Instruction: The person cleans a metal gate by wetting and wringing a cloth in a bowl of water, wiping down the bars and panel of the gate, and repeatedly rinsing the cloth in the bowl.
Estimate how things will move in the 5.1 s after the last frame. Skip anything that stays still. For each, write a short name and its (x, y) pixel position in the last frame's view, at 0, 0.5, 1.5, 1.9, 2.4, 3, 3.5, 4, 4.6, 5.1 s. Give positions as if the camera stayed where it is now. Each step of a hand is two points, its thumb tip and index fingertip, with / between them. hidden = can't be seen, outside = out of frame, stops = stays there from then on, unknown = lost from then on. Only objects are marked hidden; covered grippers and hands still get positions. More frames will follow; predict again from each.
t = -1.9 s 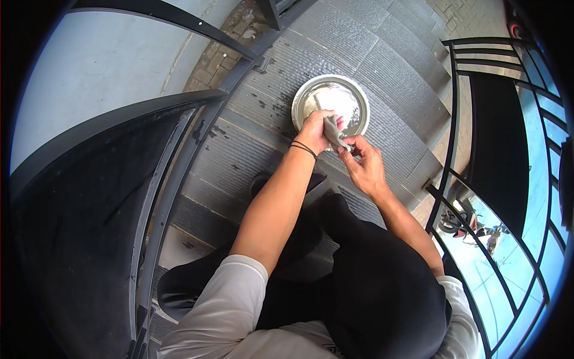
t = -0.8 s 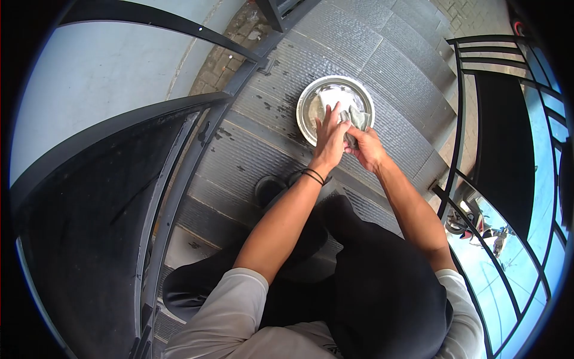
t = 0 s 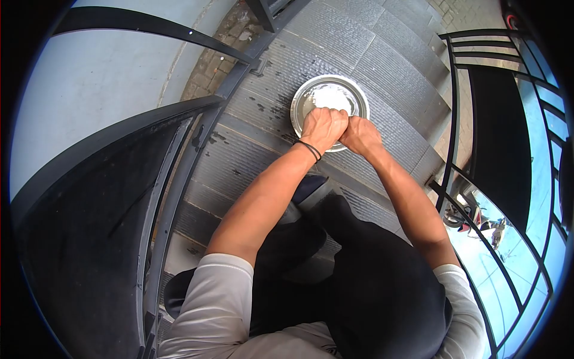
gray cleaning cloth: hidden hidden (359, 131) (343, 109) (340, 106) (338, 118) (355, 129) (348, 131) (341, 125) (334, 123)
left hand: (336, 119)/(335, 118) (334, 121)/(331, 122) (309, 128)/(304, 112) (307, 138)/(290, 116) (295, 152)/(276, 129) (325, 139)/(313, 112) (350, 137)/(344, 124) (339, 133)/(334, 123) (345, 126)/(335, 106) (320, 128)/(334, 101)
right hand: (340, 125)/(348, 128) (341, 129)/(350, 130) (353, 133)/(359, 135) (344, 115)/(355, 107) (338, 113)/(342, 107) (345, 128)/(355, 122) (359, 130)/(364, 131) (361, 129)/(358, 131) (326, 141)/(321, 116) (324, 133)/(322, 124)

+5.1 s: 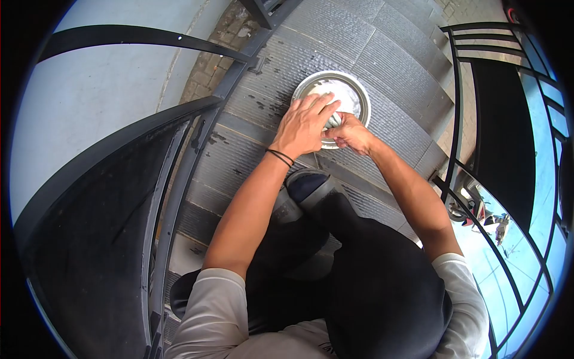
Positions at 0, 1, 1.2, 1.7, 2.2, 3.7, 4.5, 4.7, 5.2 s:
gray cleaning cloth: (334, 121) (334, 122) (339, 119) (312, 139) hidden hidden hidden hidden outside
left hand: (320, 126)/(333, 99) (321, 130)/(321, 102) (315, 153)/(298, 113) unknown
right hand: (324, 131)/(322, 121) (333, 131)/(348, 124) (340, 112)/(344, 118) (317, 121)/(341, 125) unknown

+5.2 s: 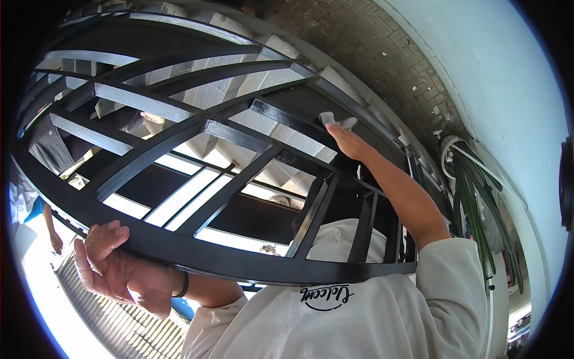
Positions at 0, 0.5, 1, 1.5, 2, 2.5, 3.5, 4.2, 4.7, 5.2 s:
gray cleaning cloth: (335, 121) (302, 94) (303, 92) (306, 92) (335, 116) (346, 124) (211, 81) (301, 132) (263, 274) (281, 160)
left hand: (132, 292)/(75, 234) (138, 297)/(74, 245) (126, 294)/(71, 250) (132, 291)/(73, 245) (120, 284)/(68, 240) (111, 277)/(70, 224) (121, 273)/(74, 234) (117, 265)/(71, 238) (190, 313)/(178, 332) (119, 288)/(66, 276)
right hand: (327, 123)/(325, 122) (280, 96)/(292, 90) (286, 100)/(285, 101) (304, 90)/(300, 94) (329, 116)/(329, 112) (340, 127)/(336, 125) (214, 94)/(222, 91) (403, 100)/(310, 63) (389, 224)/(388, 131) (289, 120)/(294, 113)

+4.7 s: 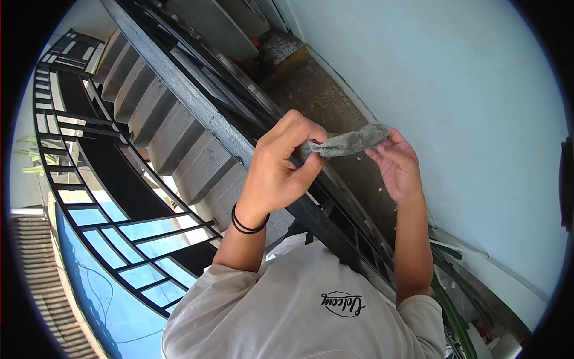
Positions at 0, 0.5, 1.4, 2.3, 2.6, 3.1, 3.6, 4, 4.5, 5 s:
gray cleaning cloth: (348, 143) (322, 154) (259, 108) (269, 117) (280, 123) (366, 166) (313, 164) (336, 189) (342, 202) (318, 168)
left hand: (310, 153)/(318, 141) (264, 126)/(226, 88) (215, 96)/(187, 77) (214, 102)/(178, 81) (213, 95)/(190, 73) (214, 98)/(217, 90) (199, 103)/(210, 91) (213, 100)/(223, 90) (195, 102)/(203, 90) (206, 105)/(215, 92)
right hand: (381, 144)/(376, 123) (333, 133)/(334, 133) (258, 114)/(255, 110) (268, 121)/(268, 121) (283, 129)/(280, 128) (370, 167)/(372, 160) (316, 168)/(312, 173) (334, 189)/(331, 191) (341, 202)/(337, 205) (308, 171)/(305, 169)

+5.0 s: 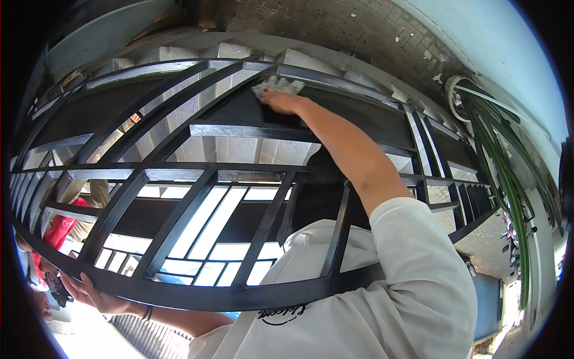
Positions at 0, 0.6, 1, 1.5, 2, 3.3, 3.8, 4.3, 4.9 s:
gray cleaning cloth: (277, 87) (334, 95) (301, 82) (277, 85) (376, 121) outside outside hidden hidden
right hand: (264, 103)/(263, 98) (318, 97)/(319, 96) (299, 87)/(299, 88) (281, 98)/(278, 95) (387, 104)/(378, 107) unknown

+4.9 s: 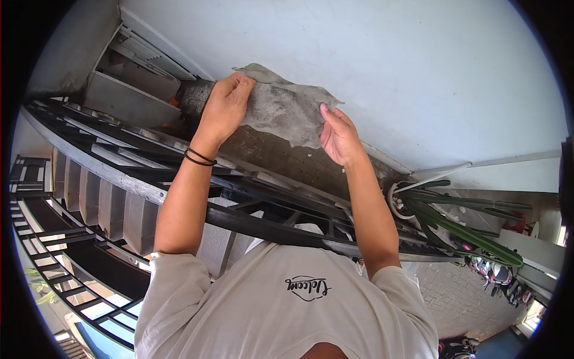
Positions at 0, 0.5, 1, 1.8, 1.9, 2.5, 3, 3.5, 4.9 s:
gray cleaning cloth: (285, 108) (299, 115) (297, 122) (285, 147) (294, 153) (329, 207) (326, 206) (338, 210) (325, 206)
left hand: (250, 83)/(258, 75) (264, 105)/(269, 87) (233, 101)/(251, 76) (274, 142)/(283, 101) (236, 144)/(229, 103) (144, 175)/(136, 161) (129, 189)/(120, 177) (127, 186)/(123, 189) (107, 194)/(105, 199)
right hand: (319, 108)/(311, 108) (330, 107)/(325, 100) (362, 123)/(343, 100) (283, 155)/(285, 153) (294, 147)/(291, 146) (326, 209)/(328, 212) (322, 199)/(330, 211) (332, 207)/(338, 214) (321, 208)/(325, 208)

